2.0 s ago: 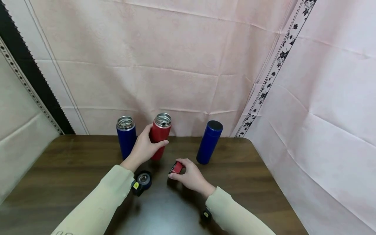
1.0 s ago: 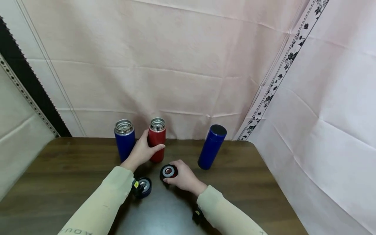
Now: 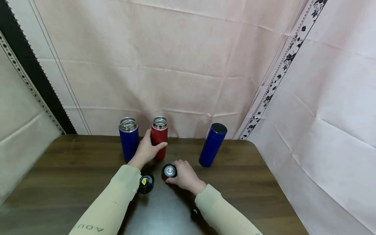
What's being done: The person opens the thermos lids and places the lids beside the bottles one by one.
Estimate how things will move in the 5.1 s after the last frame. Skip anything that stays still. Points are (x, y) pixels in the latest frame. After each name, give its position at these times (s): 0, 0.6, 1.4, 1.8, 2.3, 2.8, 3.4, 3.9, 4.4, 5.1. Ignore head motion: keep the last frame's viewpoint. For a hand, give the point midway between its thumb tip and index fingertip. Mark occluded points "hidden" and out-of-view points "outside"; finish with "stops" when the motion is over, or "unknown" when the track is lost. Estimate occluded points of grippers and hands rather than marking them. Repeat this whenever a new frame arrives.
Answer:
slim blue thermos bottle: (211, 148) (211, 148) (211, 148) (211, 148) (211, 149) (205, 155) (206, 156) (188, 163) (172, 173) (152, 177)
blue thermos lid: (219, 131) (219, 131) (219, 131) (219, 131) (217, 133) (207, 142) (208, 138) (203, 140) (196, 161) (186, 171)
left hand: (158, 135) (155, 144) (175, 153) (199, 149) (209, 149) (204, 152) (205, 151) (196, 156) (176, 172) (168, 177)
right hand: (167, 173) (180, 164) (218, 133) (219, 129) (214, 131) (203, 141) (202, 138) (199, 140) (188, 160) (181, 171)

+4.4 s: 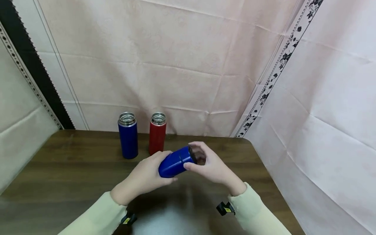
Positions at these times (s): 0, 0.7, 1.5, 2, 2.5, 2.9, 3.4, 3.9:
slim blue thermos bottle: (170, 166) (150, 171) (148, 175) (145, 175) (148, 173) stops
blue thermos lid: (194, 155) (184, 165) (182, 169) (181, 171) (178, 168) stops
left hand: (174, 165) (166, 171) (163, 175) (162, 176) (161, 173) stops
right hand: (185, 154) (178, 165) (176, 171) (175, 172) (173, 169) (176, 166) (177, 168) (175, 171)

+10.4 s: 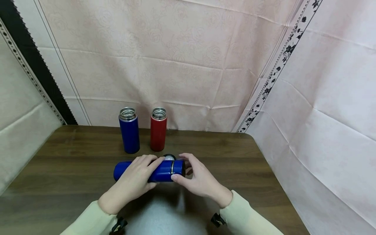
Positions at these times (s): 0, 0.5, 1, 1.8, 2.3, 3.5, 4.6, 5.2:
slim blue thermos bottle: (147, 171) (146, 169) (144, 167) (175, 139) (184, 132) stops
blue thermos lid: (179, 170) (179, 171) (187, 166) (200, 161) (200, 163) (195, 163) stops
left hand: (160, 171) (160, 170) (156, 165) (179, 135) (185, 125) stops
right hand: (174, 166) (174, 172) (182, 166) (195, 160) (197, 161) (192, 164) stops

